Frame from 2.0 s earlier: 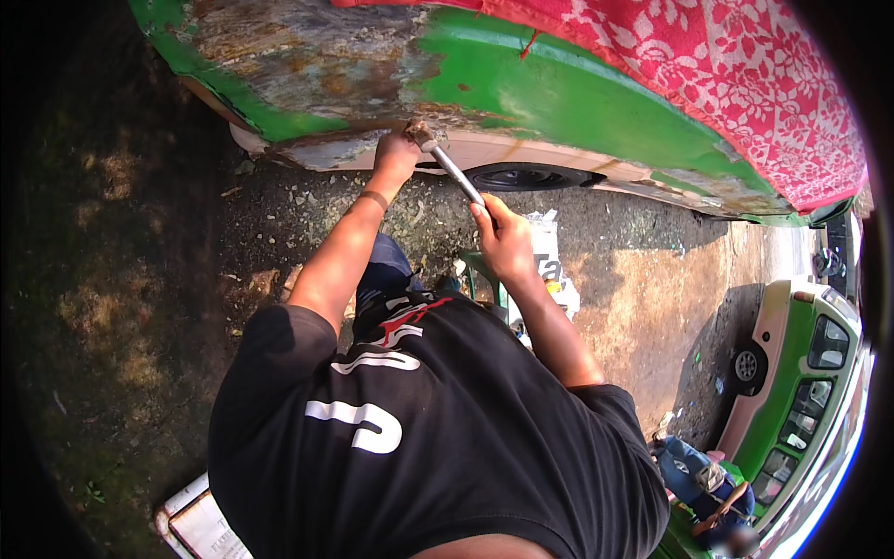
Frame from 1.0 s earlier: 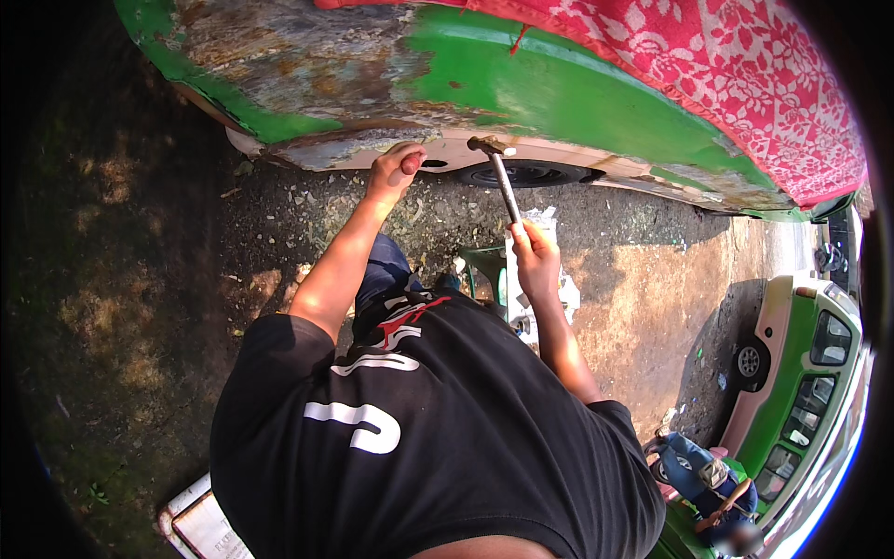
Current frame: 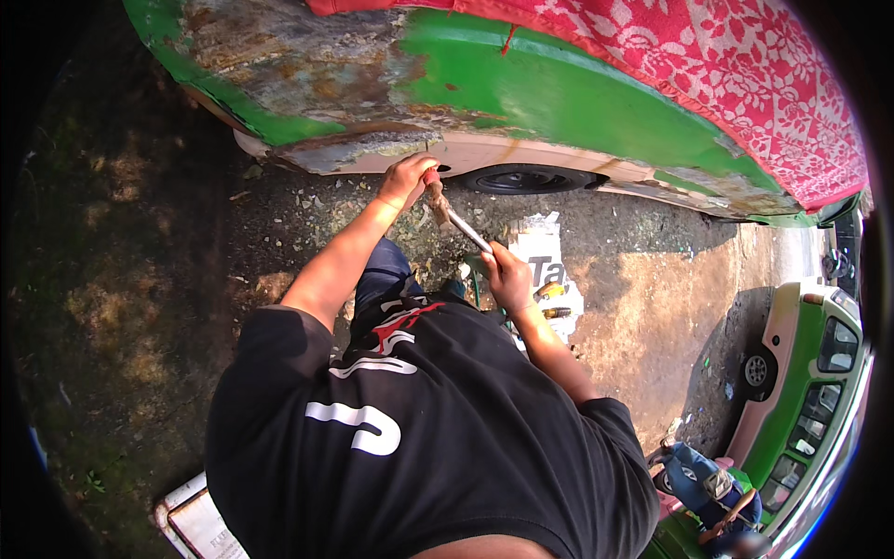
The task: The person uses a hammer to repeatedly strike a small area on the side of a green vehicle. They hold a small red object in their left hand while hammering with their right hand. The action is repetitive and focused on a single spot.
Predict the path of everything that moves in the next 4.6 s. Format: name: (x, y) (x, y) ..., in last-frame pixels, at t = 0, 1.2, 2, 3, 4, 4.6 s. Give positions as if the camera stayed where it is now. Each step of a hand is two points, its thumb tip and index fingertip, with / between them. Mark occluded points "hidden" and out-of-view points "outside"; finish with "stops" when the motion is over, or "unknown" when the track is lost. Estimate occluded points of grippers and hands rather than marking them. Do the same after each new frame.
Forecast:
metal-handled hammer: (462, 226) (499, 216) (495, 216) (508, 202) (495, 208) (466, 214)
right hand: (484, 258)/(489, 246) (507, 256)/(507, 250) (506, 255)/(509, 248) (521, 248)/(518, 244) (508, 252)/(510, 246) (485, 252)/(489, 242)

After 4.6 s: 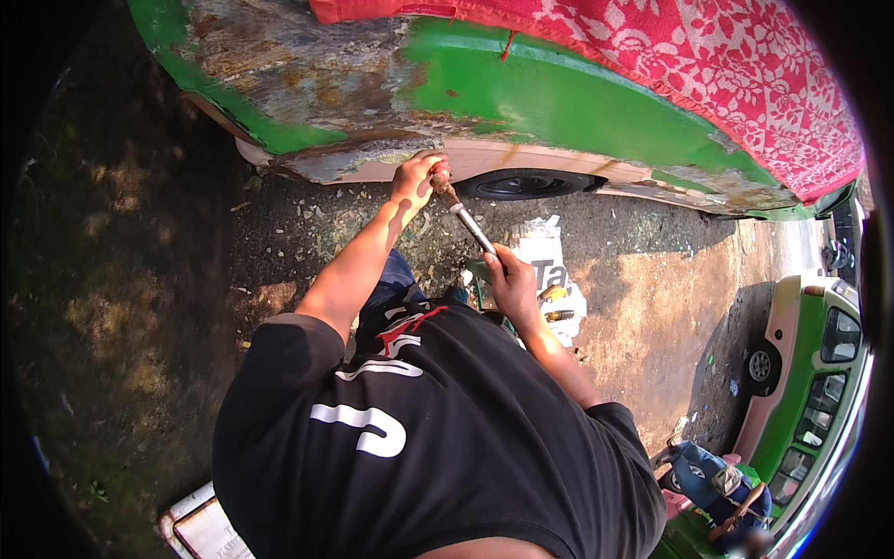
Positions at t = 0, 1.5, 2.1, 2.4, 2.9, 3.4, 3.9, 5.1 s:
metal-handled hammer: (467, 219) (511, 177) (503, 192) (483, 234) (470, 225) (496, 233) (486, 245) (502, 199)
red-handled chisel: (440, 170) (418, 172) (422, 178) (442, 183) (442, 175) (441, 193) (442, 191) (404, 139)
left hand: (440, 171)/(444, 157) (431, 170)/(431, 162) (425, 176)/(432, 165) (436, 184)/(448, 171) (435, 180)/(445, 168) (436, 187)/(448, 179) (438, 185)/(446, 177) (424, 147)/(421, 145)
right hand: (487, 256)/(491, 247) (521, 224)/(514, 226) (516, 237)/(510, 237) (506, 267)/(507, 254) (490, 255)/(492, 246) (507, 265)/(507, 257) (506, 275)/(506, 265) (516, 241)/(515, 238)

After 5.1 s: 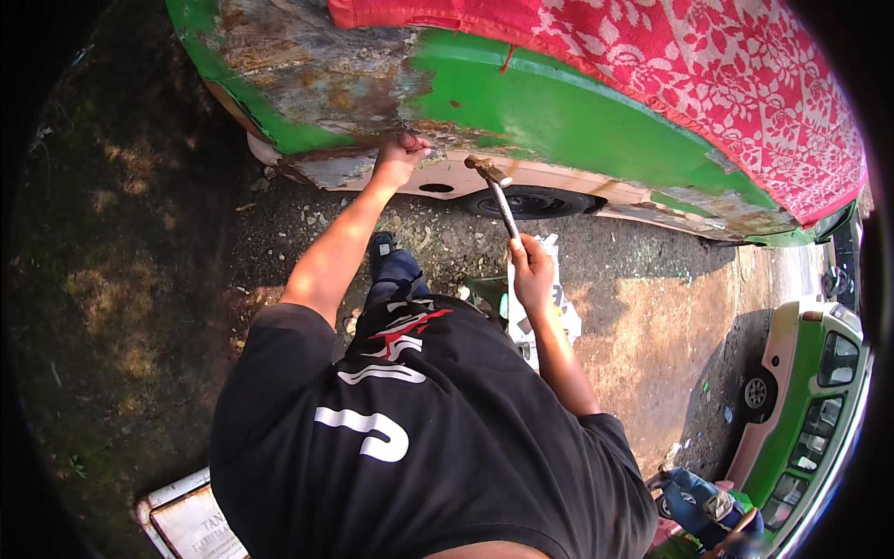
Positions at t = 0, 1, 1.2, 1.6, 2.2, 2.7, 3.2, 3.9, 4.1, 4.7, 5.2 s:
metal-handled hammer: (501, 203) (495, 228) (470, 230) (487, 219) (510, 216) (508, 225) (477, 204) (509, 198) (506, 200) (489, 204) (496, 193)
red-handled chisel: (411, 141) (446, 187) (439, 178) (446, 160) (414, 164) (439, 185) (446, 155) (411, 170) (416, 170) (430, 171) (417, 168)
left hand: (429, 150)/(426, 149) (441, 186)/(450, 179) (438, 177)/(446, 171) (442, 163)/(448, 162) (430, 166)/(431, 159) (438, 181)/(447, 171) (448, 160)/(452, 156) (428, 168)/(427, 161) (431, 169)/(430, 161) (438, 171)/(440, 163) (427, 170)/(430, 161)
right hand: (513, 243)/(513, 242) (506, 263)/(508, 260) (492, 262)/(497, 259) (491, 248)/(493, 245) (514, 254)/(508, 262) (515, 262)/(509, 269) (489, 244)/(491, 244) (519, 237)/(515, 245) (517, 238)/(513, 246) (500, 239)/(503, 235) (505, 231)/(503, 231)

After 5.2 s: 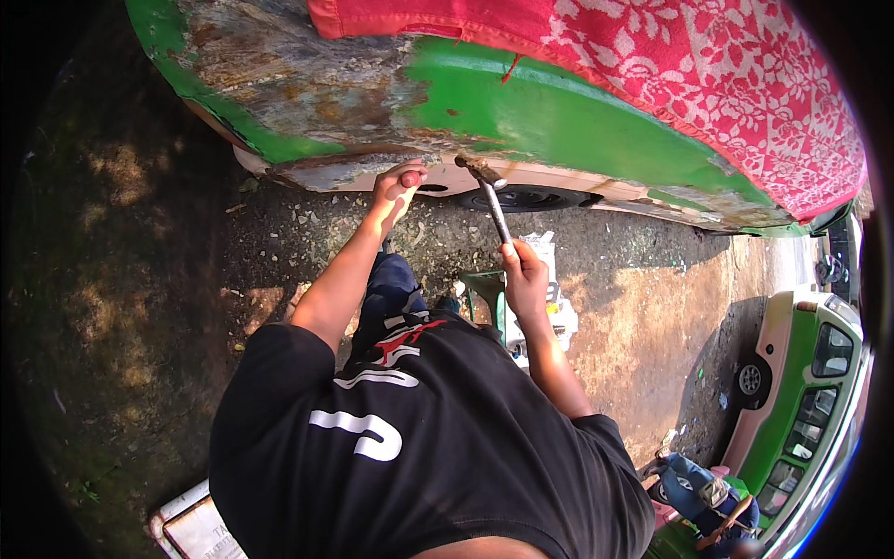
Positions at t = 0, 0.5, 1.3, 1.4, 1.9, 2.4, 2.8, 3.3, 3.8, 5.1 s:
metal-handled hammer: (494, 207) (513, 224) (512, 234) (510, 228) (515, 227) (504, 218) (504, 219) (505, 224) (451, 234) (553, 257)
red-handled chisel: (411, 177) (402, 195) (392, 214) (400, 212) (413, 206) (424, 207) (430, 208) (429, 209) (416, 191) (474, 206)
left hand: (421, 178)/(424, 169) (419, 192)/(417, 186) (409, 213)/(407, 204) (414, 208)/(416, 198) (412, 209)/(423, 192) (422, 202)/(432, 193) (426, 204)/(436, 194) (425, 203)/(437, 193) (415, 192)/(424, 183) (470, 215)/(467, 202)
right hand: (504, 247)/(502, 245) (522, 264)/(517, 268) (514, 277)/(506, 282) (516, 265)/(507, 273) (510, 268)/(500, 277) (504, 258)/(495, 268) (507, 260)/(497, 270) (507, 265)/(498, 273) (469, 268)/(476, 265) (554, 283)/(542, 294)

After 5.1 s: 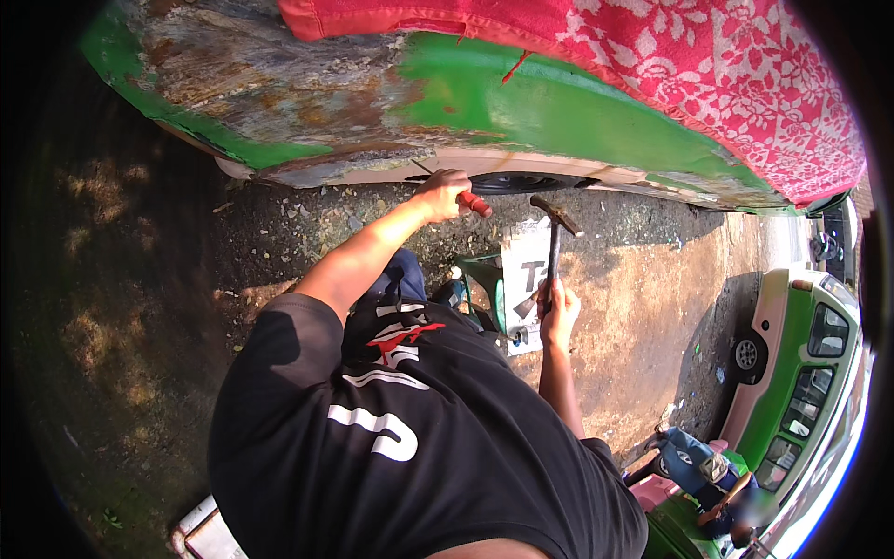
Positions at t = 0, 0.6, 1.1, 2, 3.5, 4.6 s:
metal-handled hammer: (555, 252) (537, 259) (536, 262) (520, 293) (527, 270) (524, 275)
right hand: (556, 279)/(544, 290) (549, 281)/(541, 293) (543, 289)/(538, 305) (495, 304)/(479, 307) (517, 292)/(502, 301) (507, 290)/(489, 296)

